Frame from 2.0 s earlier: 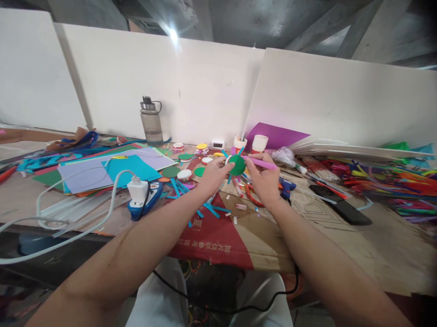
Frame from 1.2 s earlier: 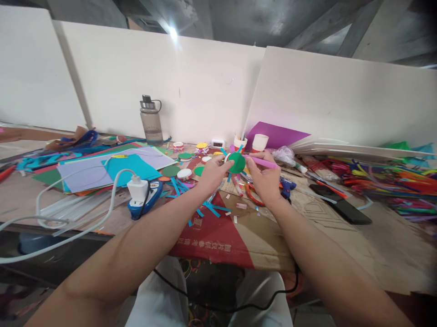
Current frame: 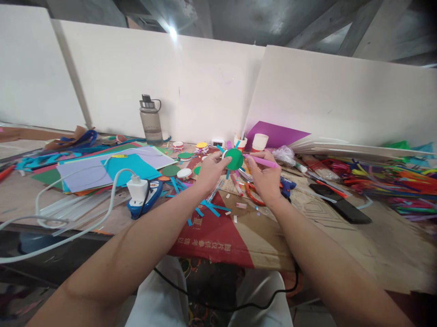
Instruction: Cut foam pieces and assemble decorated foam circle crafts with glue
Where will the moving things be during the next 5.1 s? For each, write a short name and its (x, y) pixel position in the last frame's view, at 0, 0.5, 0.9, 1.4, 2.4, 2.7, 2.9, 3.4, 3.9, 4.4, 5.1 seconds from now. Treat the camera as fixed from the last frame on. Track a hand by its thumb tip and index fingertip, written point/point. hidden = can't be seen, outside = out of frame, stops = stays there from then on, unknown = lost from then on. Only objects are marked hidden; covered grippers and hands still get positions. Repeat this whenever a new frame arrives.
pink pen: (264, 162) (263, 162) (263, 162) (262, 163) (258, 164) (258, 166) (257, 166) (256, 167) (255, 167) stops
left hand: (236, 157)/(234, 156) (234, 156)/(232, 158) (235, 154)/(233, 155) (234, 154)/(230, 156) (231, 153)/(228, 155) (231, 152)/(228, 155) (231, 152)/(228, 154) (231, 151)/(229, 154) (229, 148)/(225, 154) (228, 151)/(223, 155) (229, 153)/(225, 156)
right hand: (249, 158)/(248, 159) (249, 158)/(248, 159) (249, 158)/(247, 159) (247, 159)/(246, 160) (244, 161)/(244, 162) (244, 162)/(243, 163) (242, 162)/(243, 164) (241, 163)/(241, 164) (240, 164)/(240, 165) (239, 165)/(239, 166) (237, 166)/(238, 168)

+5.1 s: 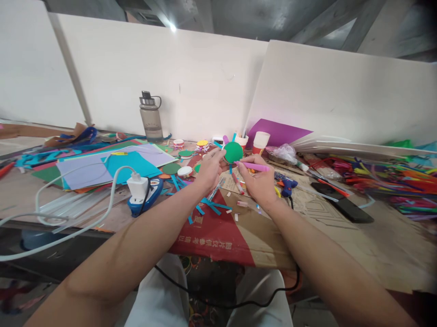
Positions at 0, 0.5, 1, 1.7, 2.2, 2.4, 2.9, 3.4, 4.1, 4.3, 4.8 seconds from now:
green foam circle craft with blue and purple strips: (233, 153) (239, 159) stops
pink pen: (254, 166) (261, 161) (260, 161) (258, 161) (258, 163) stops
left hand: (230, 150)/(226, 154) (236, 156)/(234, 158) (239, 158)/(236, 161) (239, 159)/(237, 162) (240, 158)/(238, 162) (240, 158)/(238, 162) (240, 157)/(237, 160) stops
right hand: (238, 164)/(239, 166) (247, 158)/(246, 157) (246, 159)/(245, 157) (245, 159)/(244, 158) (243, 160)/(243, 160) (243, 160)/(242, 160) (241, 161)/(241, 163) (240, 162)/(241, 164) stops

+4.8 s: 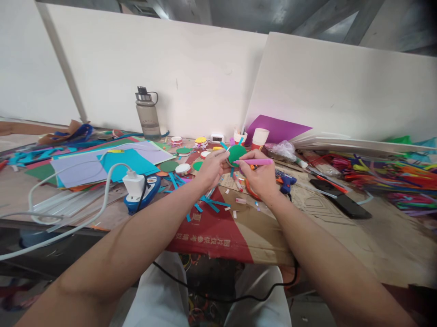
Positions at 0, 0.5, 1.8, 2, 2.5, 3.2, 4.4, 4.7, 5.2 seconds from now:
green foam circle craft with blue and purple strips: (237, 156) (237, 155) (235, 154) (237, 158) (235, 156) (234, 156) (230, 163) stops
pink pen: (255, 162) (256, 163) (278, 154) (271, 153) (256, 159) (255, 160) (251, 164) stops
left hand: (236, 153)/(235, 155) (235, 152)/(235, 154) (231, 150)/(231, 152) (232, 152)/(230, 153) (230, 150)/(231, 152) (227, 151)/(232, 151) (223, 156)/(228, 156) stops
right hand: (239, 162)/(240, 163) (241, 163)/(241, 166) (262, 148)/(260, 148) (260, 146)/(256, 146) (241, 156)/(242, 152) (241, 157)/(242, 153) (236, 162)/(236, 156) stops

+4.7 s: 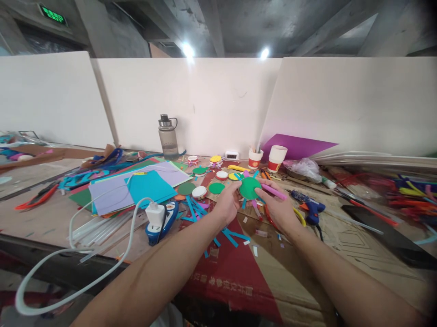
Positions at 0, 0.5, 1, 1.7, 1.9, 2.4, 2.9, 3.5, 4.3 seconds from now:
pink pen: (272, 191) (271, 191) (294, 192) (273, 196) stops
left hand: (243, 181)/(247, 180) (242, 183)/(246, 181) (241, 179)/(242, 182) (251, 184)/(250, 185) stops
right hand: (256, 189)/(256, 182) (255, 190)/(256, 183) (276, 181)/(270, 180) (259, 191)/(258, 189) (258, 191)/(257, 190) (259, 190)/(258, 189) (258, 192)/(257, 191) (257, 191)/(257, 193) (259, 191)/(258, 194)

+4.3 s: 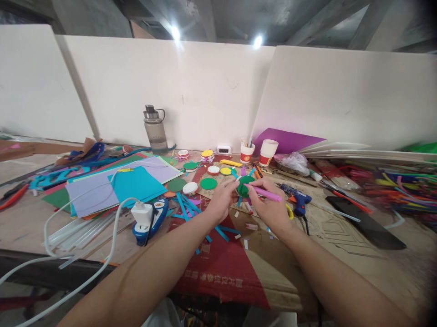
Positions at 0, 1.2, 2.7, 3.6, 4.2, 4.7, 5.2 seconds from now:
pink pen: (264, 193) (269, 190) (267, 192) (274, 188) (270, 190) stops
right hand: (249, 187)/(249, 190) (253, 184)/(253, 186) (251, 187)/(251, 191) (256, 182)/(256, 183) (254, 184)/(254, 184) (253, 184)/(253, 185) (253, 184)/(253, 187)

